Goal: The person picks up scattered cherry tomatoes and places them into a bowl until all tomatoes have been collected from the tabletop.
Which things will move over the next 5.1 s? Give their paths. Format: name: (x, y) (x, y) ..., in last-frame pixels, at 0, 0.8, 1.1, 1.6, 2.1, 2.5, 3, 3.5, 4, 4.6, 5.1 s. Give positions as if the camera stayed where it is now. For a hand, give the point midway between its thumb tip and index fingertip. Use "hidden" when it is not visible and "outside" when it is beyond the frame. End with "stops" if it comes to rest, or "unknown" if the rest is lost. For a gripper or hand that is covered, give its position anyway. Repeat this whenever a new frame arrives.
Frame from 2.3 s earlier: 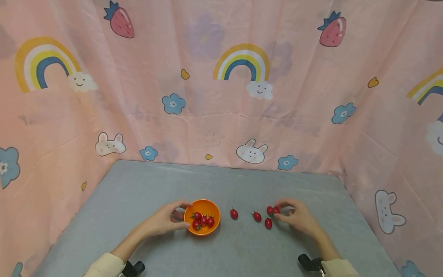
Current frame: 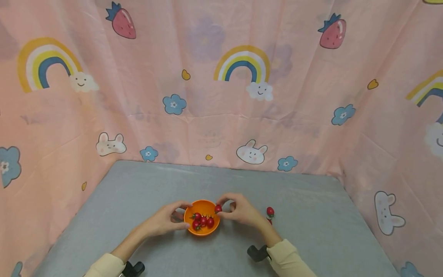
red cherry tomato: (218, 209) (207, 216) (201, 210) stops
red cherry tomato: (268, 225) (268, 225) (268, 225) (268, 225) (268, 225) (268, 225) (268, 225) (268, 225) (269, 221) (272, 210) (255, 207)
right hand: (223, 209) (217, 211) (223, 209) (239, 209) (258, 207) (270, 210) (276, 217) (273, 222) (273, 221) (276, 211) (260, 209)

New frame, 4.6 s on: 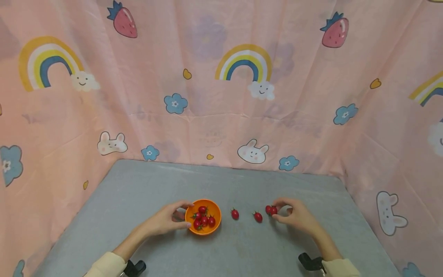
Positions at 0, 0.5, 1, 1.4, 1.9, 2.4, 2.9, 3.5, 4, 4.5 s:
red cherry tomato: (273, 210) (256, 207) (241, 206) (230, 207) (218, 209) (211, 212) (204, 220) stops
right hand: (277, 211) (261, 208) (246, 207) (235, 208) (224, 211) (216, 212) (214, 213) (233, 209) (246, 206) (265, 208)

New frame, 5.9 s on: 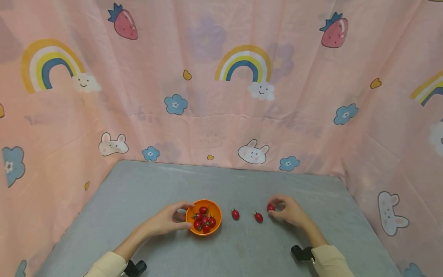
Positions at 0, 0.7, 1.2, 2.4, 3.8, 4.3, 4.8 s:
red cherry tomato: (271, 208) (260, 203) (246, 203) (221, 206) (212, 213) stops
right hand: (273, 208) (263, 203) (249, 203) (224, 207) (238, 205) (249, 206) (261, 212)

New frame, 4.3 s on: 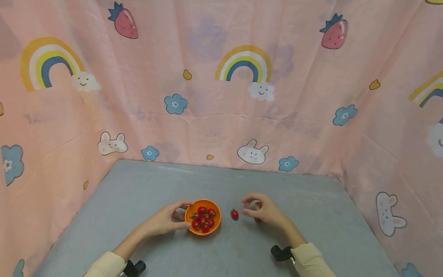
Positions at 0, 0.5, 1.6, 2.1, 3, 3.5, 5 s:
red cherry tomato: (258, 220) (258, 220) (258, 216) (257, 210) (244, 205) (234, 204) (208, 213)
right hand: (248, 206) (260, 212) (263, 216) (261, 211) (249, 205) (238, 205) (221, 206)

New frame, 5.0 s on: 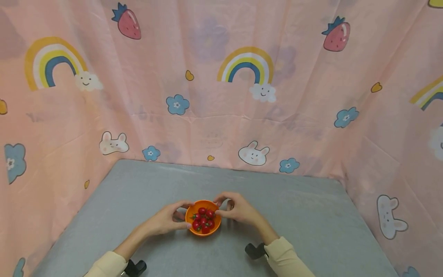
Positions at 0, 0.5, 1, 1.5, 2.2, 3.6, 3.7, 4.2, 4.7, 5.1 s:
red cherry tomato: (235, 216) (235, 216) (235, 216) (235, 216) (235, 215) (239, 209) (238, 208) (231, 204) (224, 205) (216, 206)
right hand: (221, 207) (234, 207) (245, 209) (247, 213) (238, 213) (242, 209) (242, 208) (235, 205) (228, 205) (221, 206)

